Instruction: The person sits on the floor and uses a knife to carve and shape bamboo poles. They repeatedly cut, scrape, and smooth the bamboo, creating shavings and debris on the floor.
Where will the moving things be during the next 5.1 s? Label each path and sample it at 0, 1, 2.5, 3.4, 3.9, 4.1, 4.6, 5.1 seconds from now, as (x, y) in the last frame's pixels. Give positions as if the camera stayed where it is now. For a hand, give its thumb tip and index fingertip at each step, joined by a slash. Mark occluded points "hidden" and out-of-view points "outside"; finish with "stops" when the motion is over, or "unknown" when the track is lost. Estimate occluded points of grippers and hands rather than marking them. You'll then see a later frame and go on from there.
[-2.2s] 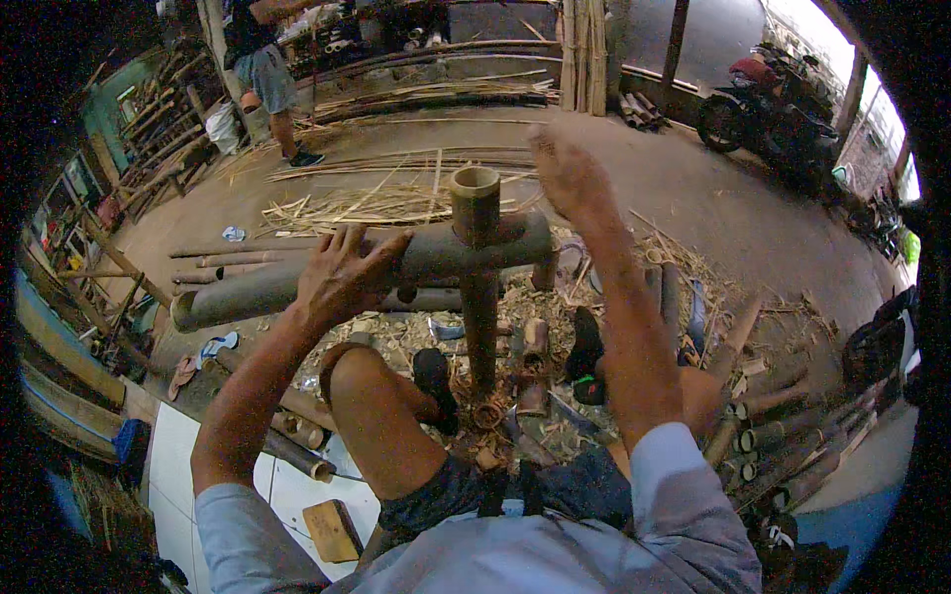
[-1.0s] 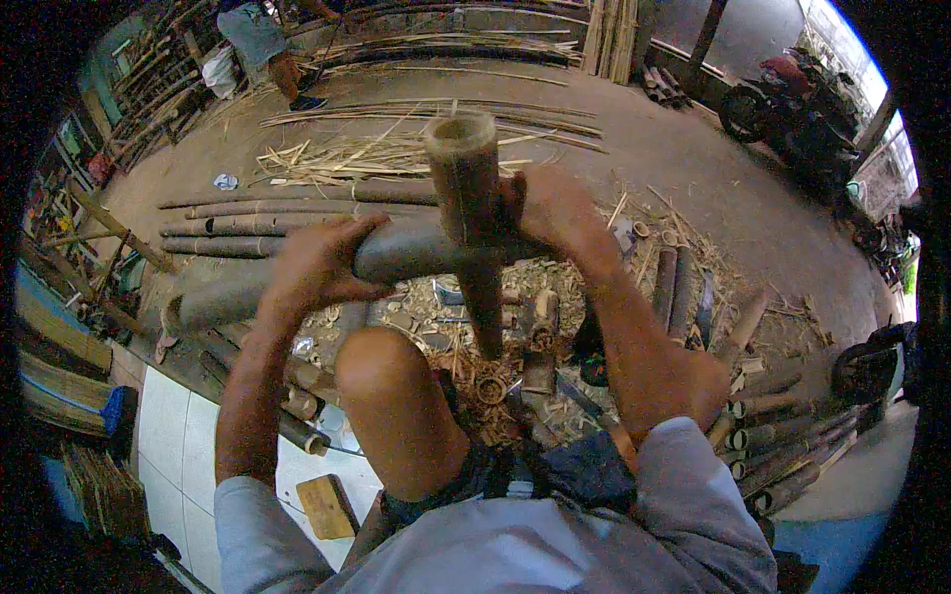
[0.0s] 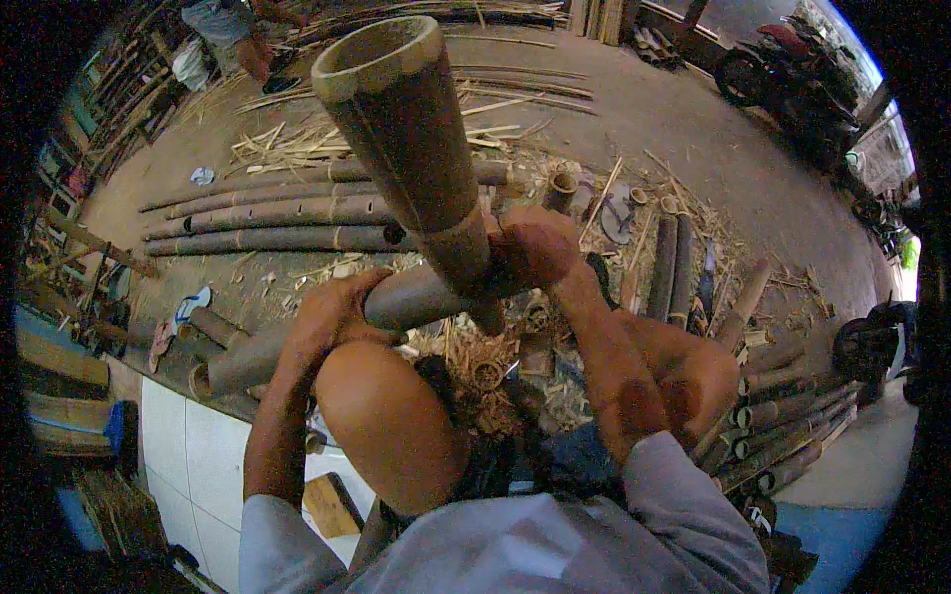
thick bamboo tube with a cross hole: (380, 307) (394, 326) (263, 218) (264, 220) (332, 277) (340, 279) (345, 273) (338, 271)
slimmer brown bamboo pole: (450, 238) (470, 246) (434, 167) (370, 145) (417, 211) (423, 216) stops
left hand: (387, 332)/(387, 273) (415, 338)/(414, 287) (215, 221)/(232, 195) (217, 215)/(250, 220) (303, 265)/(320, 276) (313, 269)/(332, 270) (315, 263)/(335, 257) (304, 263)/(324, 259)
right hand: (499, 253)/(513, 255) (506, 256)/(524, 262) (501, 161)/(502, 152) (544, 183)/(523, 164) (446, 361)/(472, 318) (446, 366)/(468, 324) (450, 359)/(471, 324) (484, 281)/(512, 255)

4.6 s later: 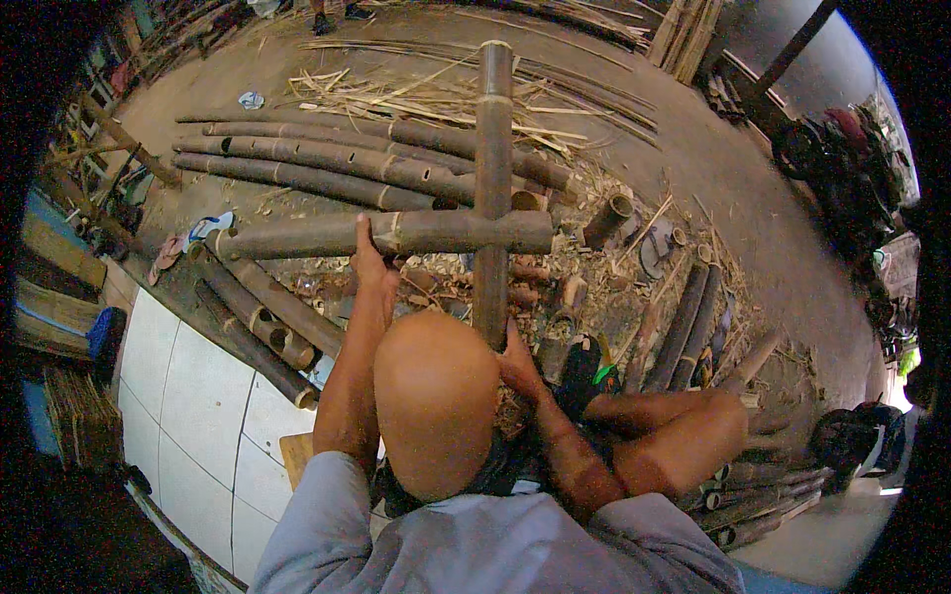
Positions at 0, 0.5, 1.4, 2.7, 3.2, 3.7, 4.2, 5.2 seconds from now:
thick bamboo tube with a cross hole: (386, 233) (381, 230) (387, 215) (403, 247) (434, 254) (427, 252) (427, 274) (418, 314)
slimmer brown bamboo pole: (493, 199) (488, 199) (532, 233) (532, 243) (492, 211) (510, 216) (518, 234) (512, 267)
left hand: (360, 215)/(379, 215) (349, 213)/(368, 214) (328, 217)/(344, 192) (395, 288)/(373, 265) (419, 293)/(436, 219) (425, 293)/(442, 231) (434, 296)/(455, 237) (442, 343)/(459, 297)
right hand: (472, 346)/(497, 317) (530, 279)/(558, 261) (602, 211)/(611, 182) (559, 257)/(563, 246) (549, 245)/(554, 236) (562, 260)/(565, 241) (552, 262)/(560, 261) (528, 298)/(536, 308)

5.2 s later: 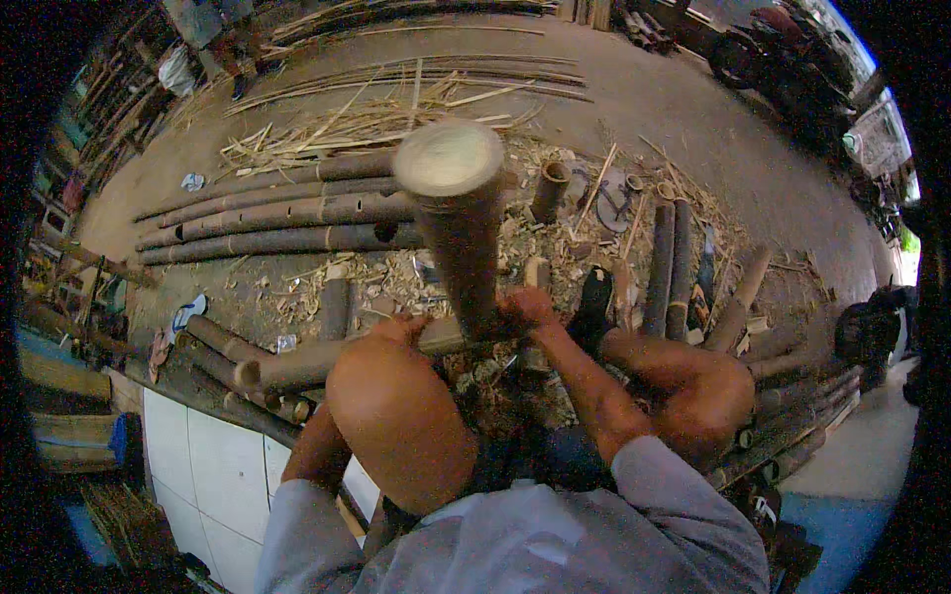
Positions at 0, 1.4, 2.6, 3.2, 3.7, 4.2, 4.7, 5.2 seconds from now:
thick bamboo tube with a cross hole: (389, 340) (411, 347) (461, 318) (453, 309) (454, 310) (456, 311) (419, 315) (427, 315)
slimmer brown bamboo pole: (468, 267) (619, 257) (663, 244) (636, 243) stops
left hand: (422, 361)/(425, 312) (484, 358)/(496, 318) (482, 337)/(486, 298) (477, 331)/(477, 293) (458, 330)/(462, 292) (416, 257)/(417, 222) (496, 329)/(498, 306) (493, 333)/(495, 295)
right hand: (490, 293)/(503, 300) (563, 321)/(576, 314) (660, 277)/(687, 282) (560, 358)/(574, 348) (528, 408)/(538, 401) (526, 401)/(533, 397) (502, 274)/(508, 260) (488, 280)/(491, 261)

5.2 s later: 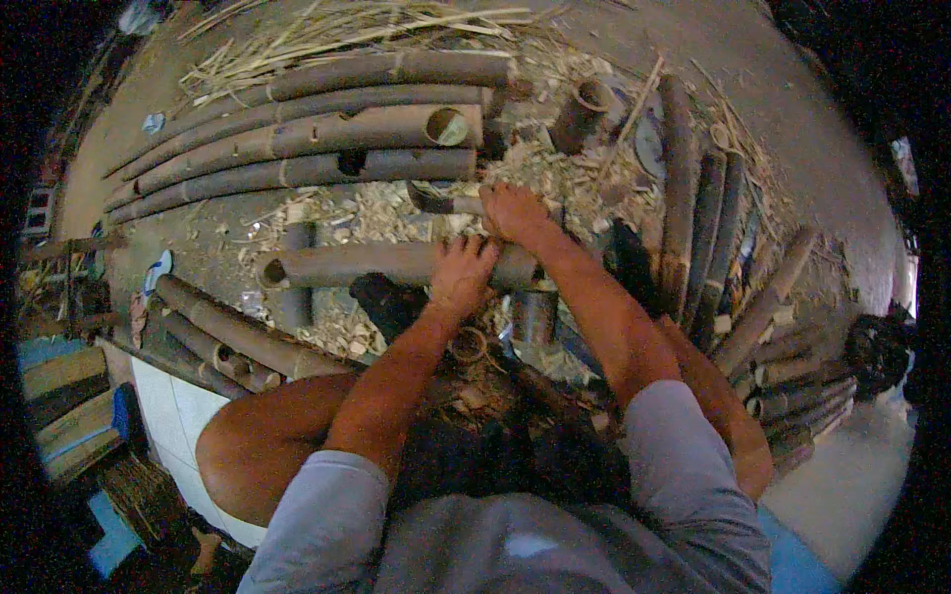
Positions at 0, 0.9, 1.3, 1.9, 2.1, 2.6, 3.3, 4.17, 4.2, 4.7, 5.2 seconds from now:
thick bamboo tube with a cross hole: (407, 266) (440, 274) stops
curved carving knife with pale wooden handle: (464, 203) (569, 388) (557, 369) (524, 358) (518, 355) (496, 290) (557, 357) (638, 261) (649, 246) (588, 230) (545, 219)
left hand: (489, 286)/(494, 241) (485, 304)/(493, 250) (519, 320)/(514, 253) (517, 307)/(518, 260) (520, 299)/(519, 260) (512, 290)/(515, 260) (521, 317)/(518, 260) (640, 244)/(616, 263) (647, 225)/(619, 256) (577, 209)/(557, 252) (532, 224)/(533, 244)
right hand: (487, 218)/(492, 193) (554, 362)/(563, 344) (534, 354)/(540, 351) (508, 331)/(511, 343) (509, 319)/(508, 335) (520, 250)/(498, 259) (529, 340)/(530, 354) (641, 283)/(630, 276) (664, 254)/(645, 251) (600, 181)/(596, 193) (535, 175)/(537, 191)

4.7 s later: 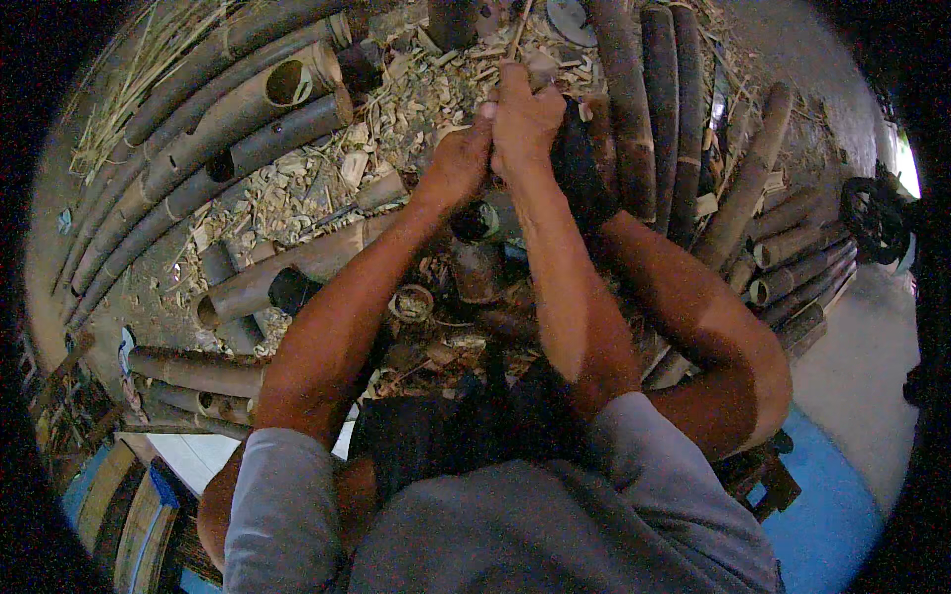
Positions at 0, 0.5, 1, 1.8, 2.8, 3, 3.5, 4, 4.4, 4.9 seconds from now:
curved carving knife with pale wooden handle: (502, 137) (445, 141) (424, 163) (498, 139) (478, 141) (438, 147) (426, 166) (545, 230) (528, 290) (505, 300)
left hand: (486, 112)/(483, 166) (440, 145)/(452, 165) (429, 175)/(442, 176) (481, 119)/(478, 164) (483, 148)/(466, 153) (439, 162)/(440, 162) (429, 186)/(458, 181) (531, 141)/(511, 107) (434, 245)/(429, 186) (456, 238)/(425, 188)
right hand: (504, 70)/(505, 86) (413, 92)/(426, 109) (372, 136)/(387, 135) (494, 70)/(492, 79) (471, 78)/(478, 90) (395, 103)/(410, 115) (376, 145)/(404, 128) (542, 245)/(562, 212) (507, 294)/(514, 263) (478, 305)/(488, 300)

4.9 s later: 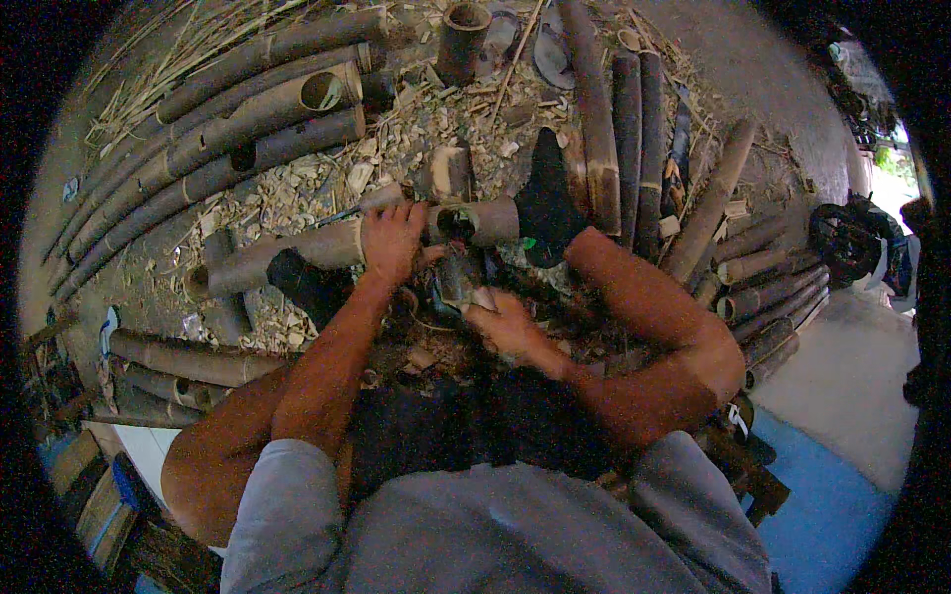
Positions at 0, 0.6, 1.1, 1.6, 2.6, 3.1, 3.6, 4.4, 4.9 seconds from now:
curved carving knife with pale wooden handle: (484, 304) (423, 287) (476, 290) (461, 301) (448, 297) (455, 291) (507, 285) (428, 324) (422, 324)
left hand: (442, 251)/(419, 203) (424, 253)/(418, 211) (443, 251)/(425, 199) (444, 243)/(424, 206) (450, 231)/(421, 213) (460, 241)/(427, 213) (474, 242)/(423, 213) (435, 257)/(424, 198) (442, 261)/(427, 198)
right hand: (460, 307)/(469, 306) (427, 247)/(415, 259) (468, 273)/(470, 285) (444, 278)/(446, 296) (443, 267)/(439, 288) (457, 267)/(444, 277) (481, 247)/(474, 279) (438, 293)/(423, 307) (427, 287)/(413, 305)

